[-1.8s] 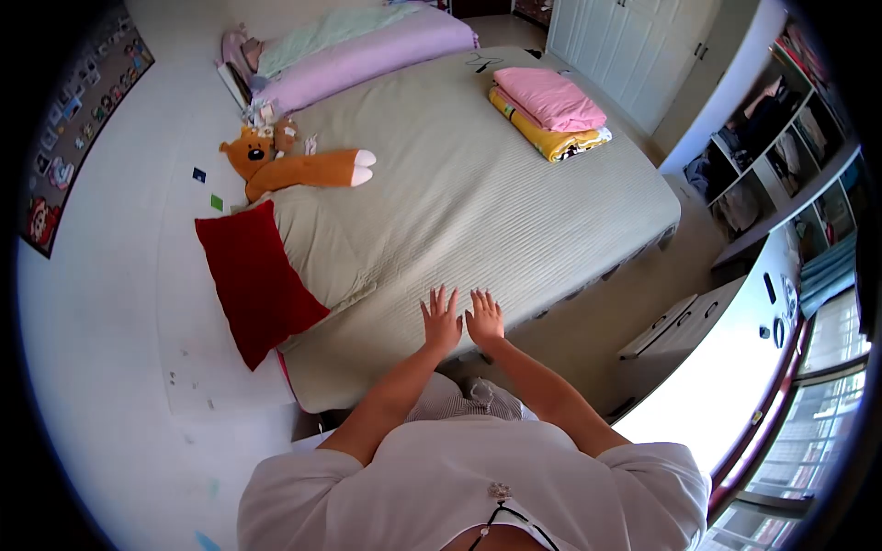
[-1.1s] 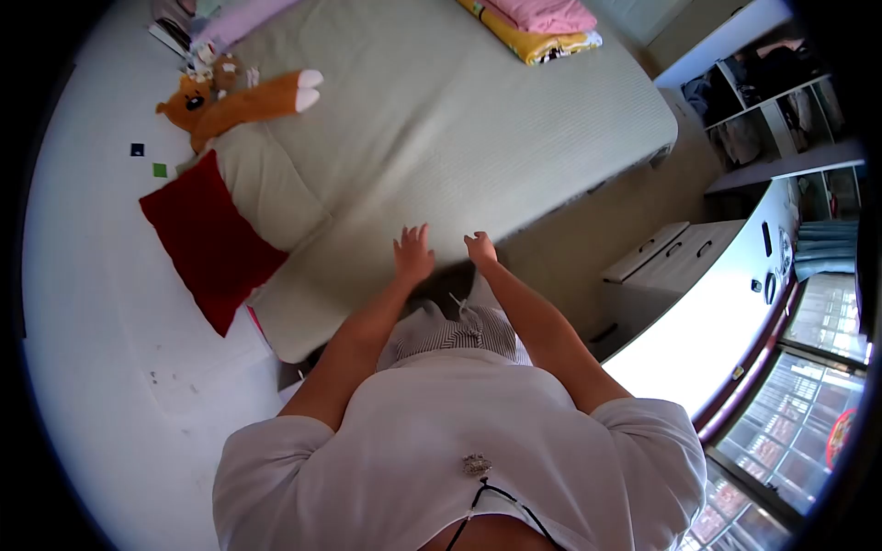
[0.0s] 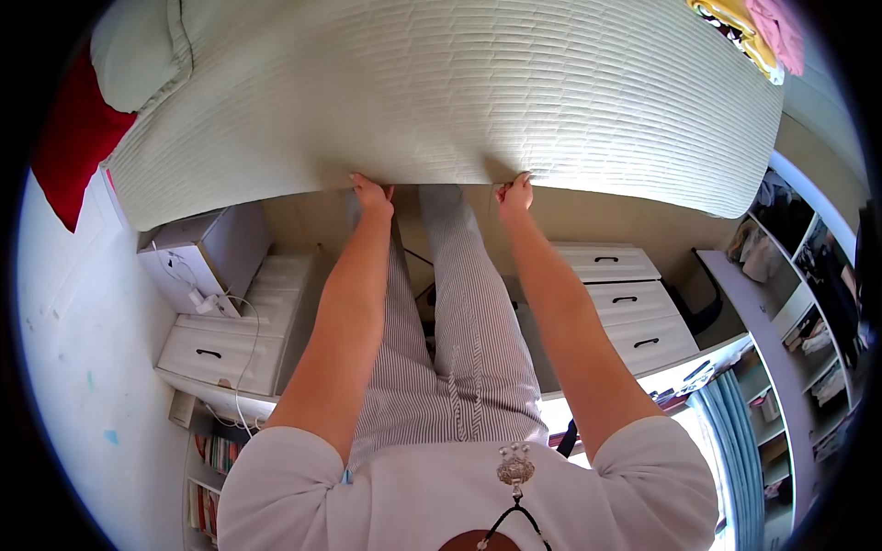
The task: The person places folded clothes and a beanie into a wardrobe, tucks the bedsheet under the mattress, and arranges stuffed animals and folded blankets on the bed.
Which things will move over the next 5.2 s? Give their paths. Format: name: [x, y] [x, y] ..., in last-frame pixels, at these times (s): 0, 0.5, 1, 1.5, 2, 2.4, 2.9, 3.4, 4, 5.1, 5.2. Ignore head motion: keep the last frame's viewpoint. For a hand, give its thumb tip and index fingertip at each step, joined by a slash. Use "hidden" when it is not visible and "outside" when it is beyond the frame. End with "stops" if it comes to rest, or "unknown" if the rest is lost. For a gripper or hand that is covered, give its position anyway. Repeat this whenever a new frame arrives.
gray-green quilted bedsheet: [441, 62] [488, 78] outside outside outside outside outside outside outside [716, 140] [714, 143]
left hand: [351, 172]/[364, 173] [351, 196]/[365, 203] [388, 198]/[389, 213] [434, 231]/[439, 218] [550, 345]/[554, 335] [648, 349]/[652, 344] [679, 340]/[682, 338] [749, 289]/[751, 288] [752, 248]/[747, 244] [727, 201]/[709, 204] [722, 202]/[708, 206]
right hand: [524, 171]/[511, 180] [525, 191]/[514, 204] [495, 224]/[492, 226] [490, 245]/[492, 238] [570, 338]/[579, 332] [655, 355]/[660, 349] [675, 349]/[676, 344] [741, 309]/[740, 307] [766, 266]/[766, 263] [732, 218]/[730, 208] [734, 217]/[730, 212]

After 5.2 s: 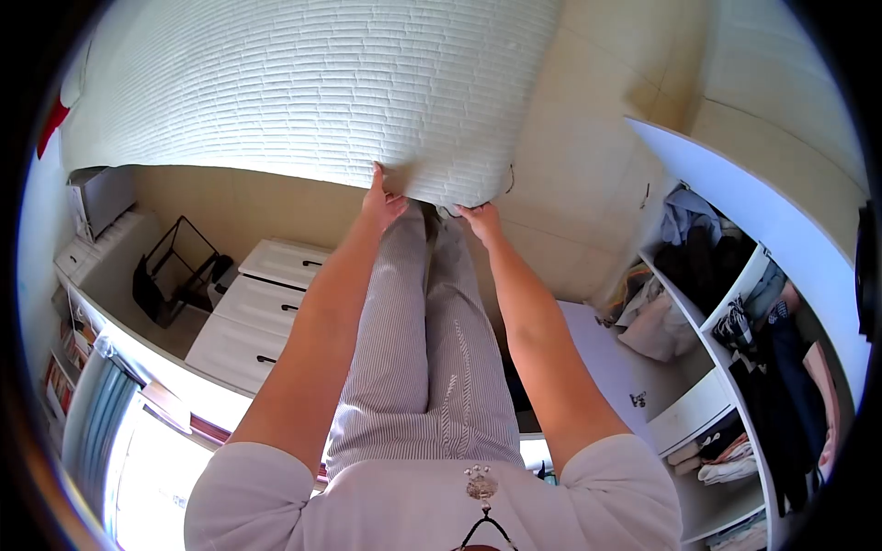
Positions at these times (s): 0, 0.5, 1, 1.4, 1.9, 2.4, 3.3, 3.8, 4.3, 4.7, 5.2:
gray-green quilted bedsheet: [303, 69] [309, 89] [302, 75] outside stops
left hand: [375, 164]/[395, 185] [368, 191]/[376, 204] [388, 192]/[396, 204] [425, 214]/[420, 167] [737, 110]/[744, 28] unknown
right hand: [455, 204]/[465, 200] [463, 237]/[477, 240] [474, 220]/[479, 219] [478, 211]/[505, 160] [710, 75]/[706, 21] unknown

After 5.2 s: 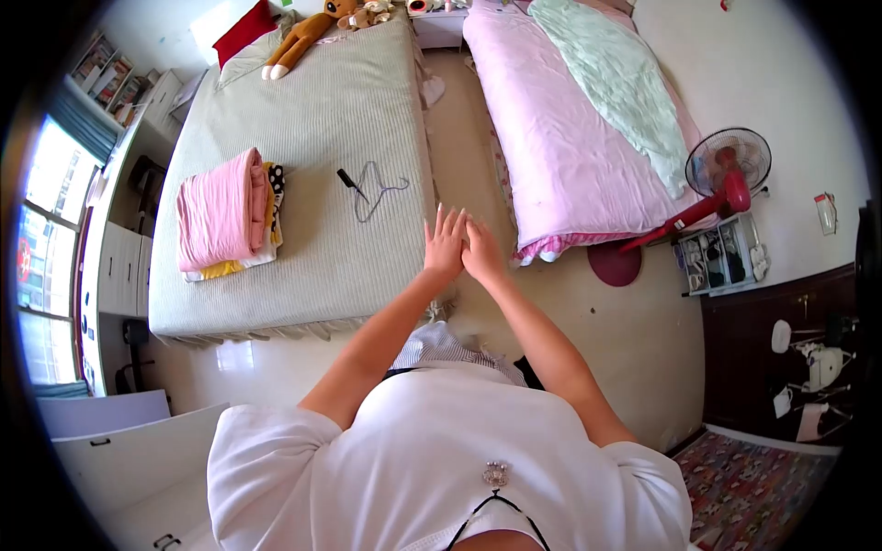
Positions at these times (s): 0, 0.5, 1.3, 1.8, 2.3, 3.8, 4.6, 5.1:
left hand: [460, 244]/[462, 212] [385, 10]/outside outside outside outside outside outside outside
right hand: [464, 241]/[468, 218] [488, 185]/[492, 162] [452, 72]/[453, 64] [462, 20]/[462, 15] [447, 15]/[446, 13] outside outside outside

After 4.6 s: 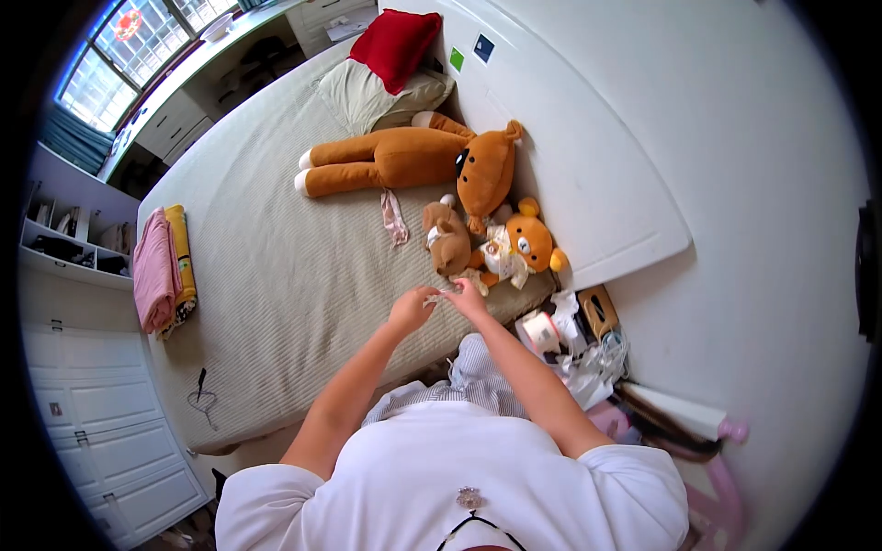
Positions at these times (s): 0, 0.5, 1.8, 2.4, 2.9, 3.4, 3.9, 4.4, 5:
large brown teddy bear: [420, 158] [422, 154] [420, 176] [407, 134] [418, 148] stops
small brown capybara plush: [446, 238] [446, 238] [446, 238] [446, 238] [446, 238] [440, 227] [441, 221] [432, 198] [430, 208]
small pink patterned cloth: [394, 218] [394, 218] [394, 218] [394, 218] [394, 218] [393, 211] [429, 193] [430, 169] [493, 263]
left hand: [434, 306]/[438, 296] [477, 200]/[477, 195] [399, 163]/[420, 154] [405, 145]/[395, 137] [404, 196]/[395, 194] [405, 215]/[377, 211] [423, 198]/[425, 196] [429, 171]/[421, 176] [486, 253]/[484, 224]
right hand: [441, 291]/[456, 281] [480, 180]/[510, 183] [511, 148]/[486, 122] [448, 93]/[462, 70] [422, 115]/[418, 97] [429, 229]/[447, 201] [438, 208]/[461, 185] [436, 191]/[452, 200] [508, 264]/[511, 268]

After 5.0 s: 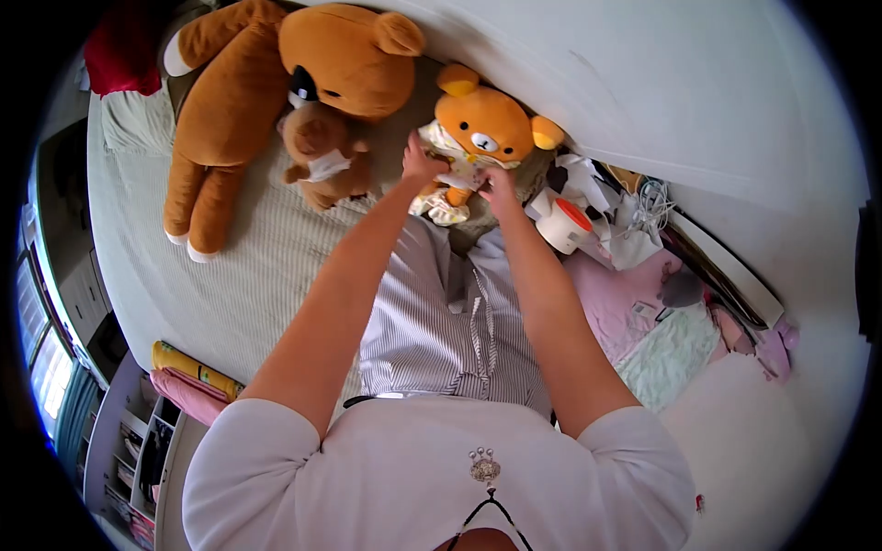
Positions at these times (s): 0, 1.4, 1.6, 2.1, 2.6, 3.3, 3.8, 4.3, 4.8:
gray-green quilted bedsheet: [220, 289] [328, 277] [337, 285] [323, 301] [341, 323] [255, 299] stops
small orange bear in pajamas: [471, 142] [434, 121] stops
left hand: [441, 167]/[410, 126] [494, 176]/[469, 189] [513, 169]/[494, 171] [526, 201]/[502, 176] [466, 275]/[443, 253] [420, 435]/[408, 433] [401, 471]/[393, 471] [363, 476]/[356, 474] [345, 463]/[339, 457]
right hand: [481, 171]/[487, 164] [528, 141]/[542, 150] [543, 143]/[553, 154] [538, 138]/[548, 139] [463, 250]/[445, 237] [412, 440]/[408, 434] [398, 478]/[396, 473] [359, 479]/[356, 475] [328, 453]/[327, 451]

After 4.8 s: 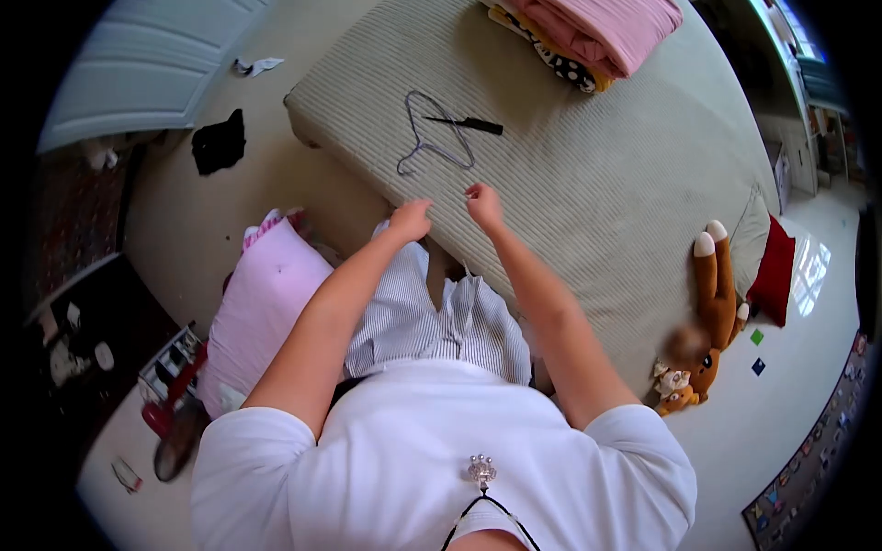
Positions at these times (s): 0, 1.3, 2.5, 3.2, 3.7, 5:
purple wire hanger: [431, 132] [385, 152] [163, 148] outside outside hidden
black tail comb: [473, 124] [422, 210] [206, 150] [210, 4] outside hidden
left hand: [425, 220]/[432, 203] [365, 192]/[376, 179] [149, 141]/[160, 136] [197, 6]/[203, 6] outside unknown
right hand: [474, 199]/[469, 192] [407, 180]/[409, 197] [188, 148]/[192, 155] outside outside unknown

